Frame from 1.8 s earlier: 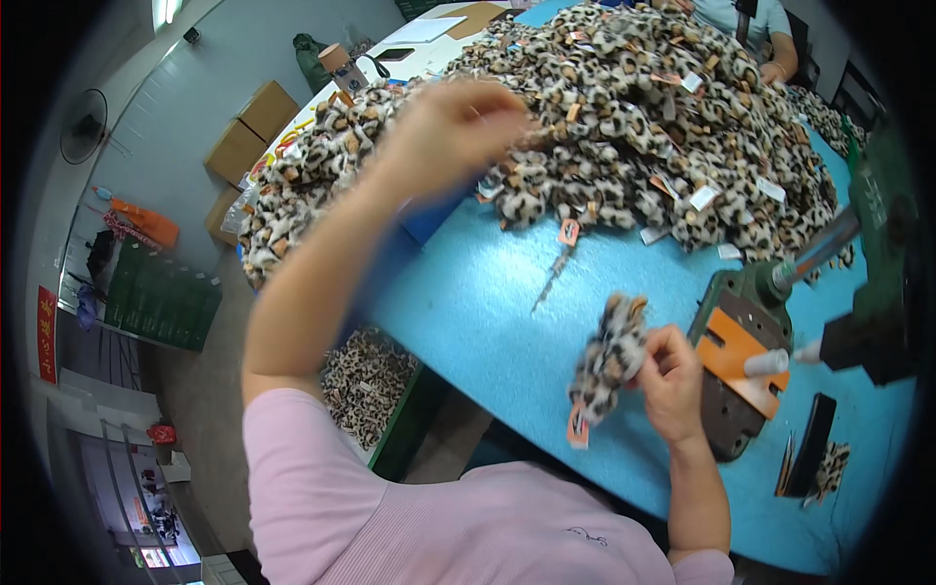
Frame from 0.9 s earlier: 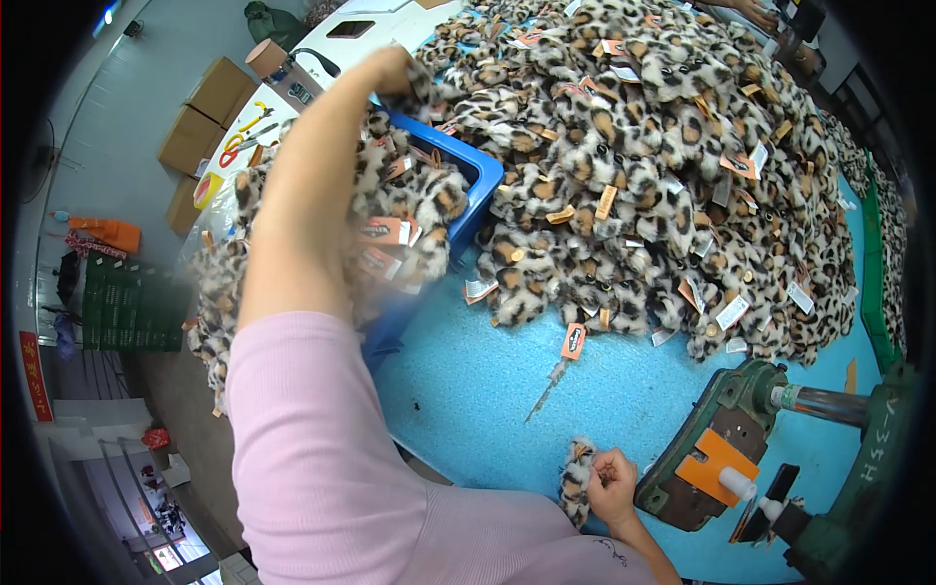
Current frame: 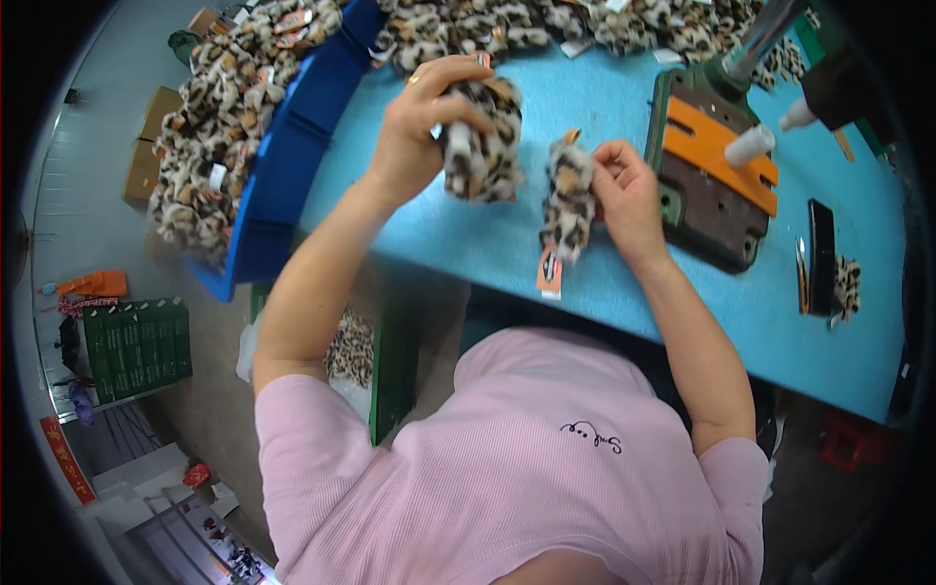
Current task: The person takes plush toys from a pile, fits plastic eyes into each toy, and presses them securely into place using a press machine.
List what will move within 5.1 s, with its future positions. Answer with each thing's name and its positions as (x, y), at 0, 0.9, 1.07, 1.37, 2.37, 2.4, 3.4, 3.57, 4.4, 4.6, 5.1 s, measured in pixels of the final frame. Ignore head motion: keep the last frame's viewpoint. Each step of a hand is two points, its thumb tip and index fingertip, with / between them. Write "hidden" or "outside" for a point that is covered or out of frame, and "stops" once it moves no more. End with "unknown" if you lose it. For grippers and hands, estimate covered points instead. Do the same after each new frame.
leopard-print plush toy: (567, 202) (574, 233) (577, 244) (578, 238) (756, 168) (756, 166) (758, 176) (753, 175) (739, 169) (760, 180) (760, 180)
leopard-print plush toy: (483, 139) (443, 155) (333, 98) (197, 155) hidden hidden hidden hidden hidden hidden hidden
left hand: (474, 134)/(481, 124) (419, 139)/(409, 130) (299, 105)/(295, 90) (177, 130)/(172, 117) (738, 118)/(724, 111) (739, 114)/(723, 108) (756, 168)/(746, 130) (754, 168)/(746, 132) (743, 157)/(733, 121) (765, 174)/(756, 134) unknown
right hand: (587, 160)/(589, 165) (601, 223)/(605, 223) (604, 234)/(607, 234) (610, 229)/(611, 221) (765, 145)/(767, 138) (763, 139)/(765, 133) (771, 134)/(767, 136) (764, 124)/(758, 126) (880, 435)/(883, 386) unknown

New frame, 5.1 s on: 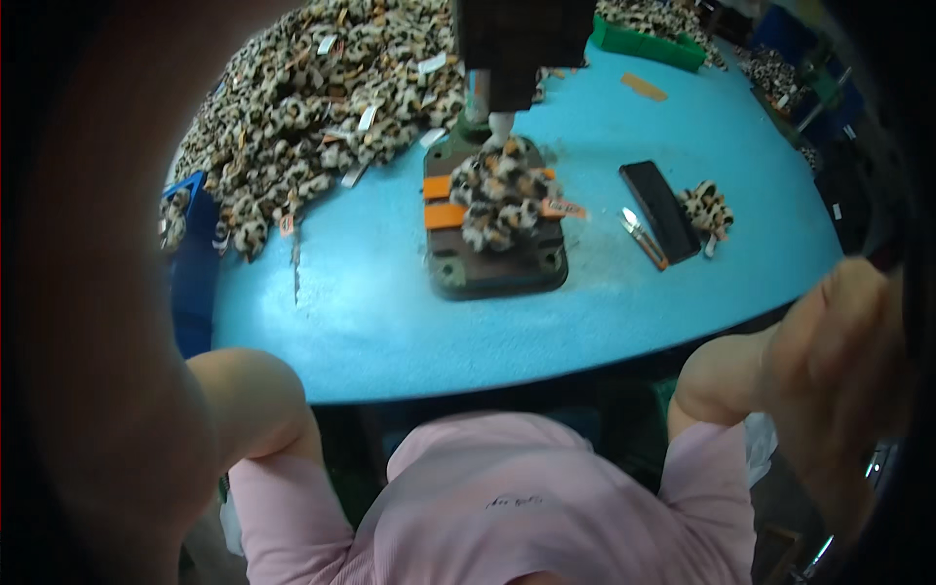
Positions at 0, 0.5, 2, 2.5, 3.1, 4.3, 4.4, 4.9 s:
leopard-print plush toy: (502, 195) (502, 195) (502, 195) (502, 195) (502, 195) (508, 247) (503, 259) (504, 227)

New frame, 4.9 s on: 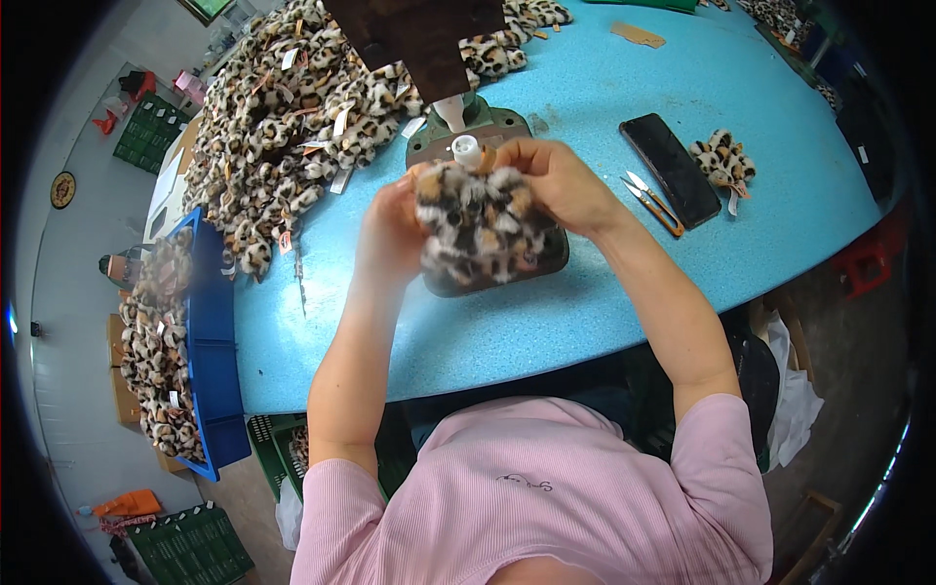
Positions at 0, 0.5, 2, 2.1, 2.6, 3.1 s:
leopard-print plush toy: (480, 222) (474, 180) stops
left hand: (415, 178)/(441, 167) (437, 148)/(432, 143) (458, 162)/(464, 158) stops
right hand: (495, 178)/(490, 175) (474, 131)/(473, 133) (464, 124)/(472, 121) (465, 127)/(471, 125) (469, 125)/(472, 132) (457, 125)/(460, 133)

